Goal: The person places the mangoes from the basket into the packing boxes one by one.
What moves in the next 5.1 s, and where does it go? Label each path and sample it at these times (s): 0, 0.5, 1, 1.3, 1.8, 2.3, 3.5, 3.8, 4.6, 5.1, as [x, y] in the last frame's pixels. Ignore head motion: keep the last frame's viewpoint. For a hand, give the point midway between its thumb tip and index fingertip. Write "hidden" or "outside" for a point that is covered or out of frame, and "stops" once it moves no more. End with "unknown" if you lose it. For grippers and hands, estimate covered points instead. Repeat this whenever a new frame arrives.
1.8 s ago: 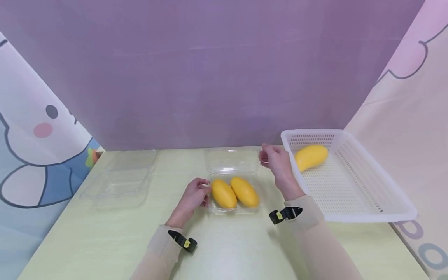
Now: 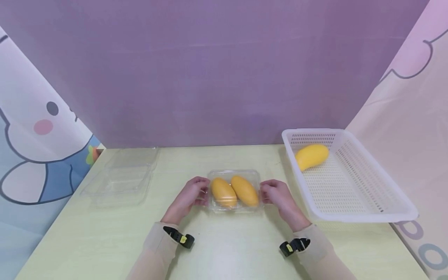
clear plastic box with two small mangoes: [234, 191] [234, 191] [235, 191] [235, 192] [234, 191] [234, 190] [233, 188] [235, 186] [236, 181] [237, 181]
right hand: [261, 187] [260, 188] [262, 194] [262, 200] [260, 199] [259, 198] [259, 196] [260, 195] [261, 189] [258, 180]

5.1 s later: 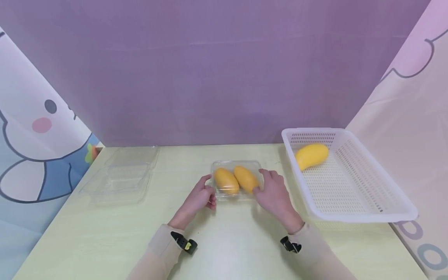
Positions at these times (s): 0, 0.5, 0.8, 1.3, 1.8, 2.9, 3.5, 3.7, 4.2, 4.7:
clear plastic box with two small mangoes: [237, 180] [239, 179] [239, 179] [243, 176] [245, 175] [253, 169] stops
left hand: [211, 184] [214, 183] [215, 184] [207, 184] [179, 176] [116, 164] [90, 168] [87, 171] [84, 176] [87, 177]
right hand: [257, 179] [233, 180] [230, 180] [235, 178] [238, 175] [247, 171] [249, 167] stops

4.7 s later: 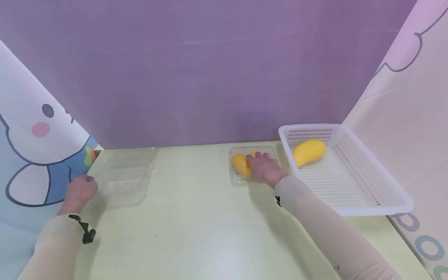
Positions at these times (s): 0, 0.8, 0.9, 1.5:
clear plastic clamshell box: [125, 177] [133, 178] [135, 178] [144, 179]
left hand: [87, 180] [96, 190] [98, 190] [111, 188]
right hand: [247, 165] [251, 152] [252, 151] [263, 146]

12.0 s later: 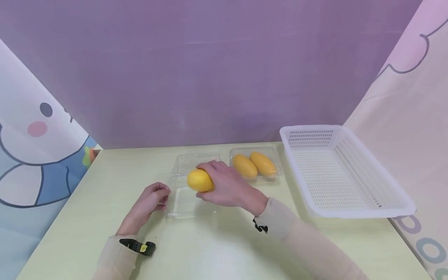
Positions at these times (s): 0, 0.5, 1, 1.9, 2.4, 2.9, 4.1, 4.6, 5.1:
large yellow mango: [206, 181] [198, 188] [196, 190] [193, 193] stops
right hand: [196, 182] [189, 190] [187, 191] [184, 195] [187, 197] [186, 197] [201, 174] [208, 172] [211, 168]

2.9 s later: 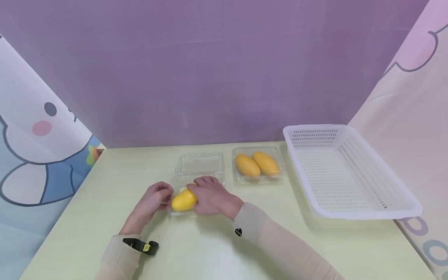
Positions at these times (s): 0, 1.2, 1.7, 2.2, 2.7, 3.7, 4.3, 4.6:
right hand: [189, 197] [203, 173] [211, 171] [214, 168] [215, 161] [218, 150] [220, 145] [220, 150]

